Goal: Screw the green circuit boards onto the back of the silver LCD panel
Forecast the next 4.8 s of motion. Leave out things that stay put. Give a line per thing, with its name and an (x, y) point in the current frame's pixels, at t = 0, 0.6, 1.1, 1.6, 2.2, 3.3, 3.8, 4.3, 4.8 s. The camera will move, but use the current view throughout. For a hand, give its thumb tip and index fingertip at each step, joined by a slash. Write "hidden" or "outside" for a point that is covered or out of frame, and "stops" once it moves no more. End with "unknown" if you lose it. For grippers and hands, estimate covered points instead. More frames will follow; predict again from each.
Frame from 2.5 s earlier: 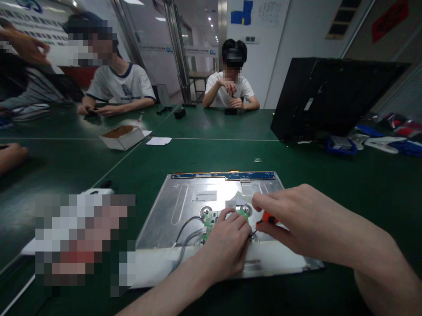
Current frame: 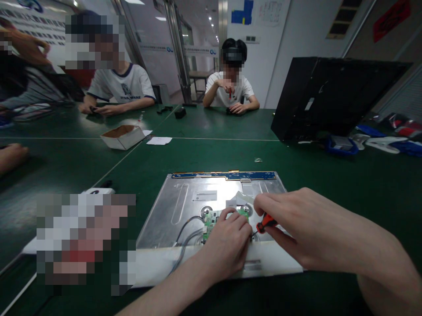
right hand: (270, 228)/(268, 228) (267, 226)/(263, 225) (261, 224)/(261, 219) (268, 229)/(261, 226) (268, 231)/(262, 227) (267, 229)/(259, 222) stops

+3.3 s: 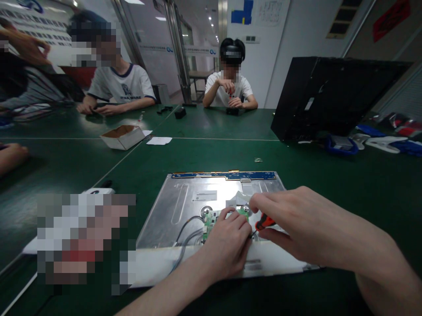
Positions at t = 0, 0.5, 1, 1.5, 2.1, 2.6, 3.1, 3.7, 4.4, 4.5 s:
right hand: (266, 229)/(259, 221) (266, 228)/(258, 222) (265, 228)/(256, 222) (267, 227)/(257, 222) (268, 225)/(258, 222) (264, 223)/(260, 219) (263, 219)/(262, 217) (264, 223)/(261, 221) (266, 226)/(261, 223) (264, 227)/(258, 222)

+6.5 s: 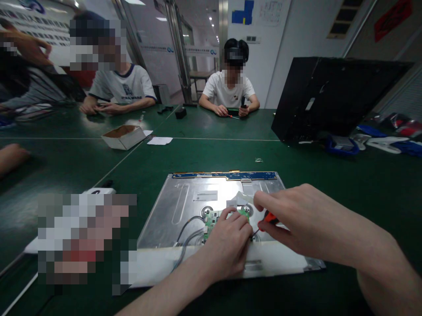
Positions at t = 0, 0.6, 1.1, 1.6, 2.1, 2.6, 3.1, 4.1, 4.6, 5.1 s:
right hand: (265, 220)/(263, 218) (263, 224)/(259, 224) (263, 223)/(261, 221) (261, 226)/(261, 221) (262, 230)/(259, 223) (264, 230)/(260, 223) (263, 225)/(260, 218) (263, 225)/(259, 219) (264, 225)/(259, 223) (269, 228)/(261, 226)

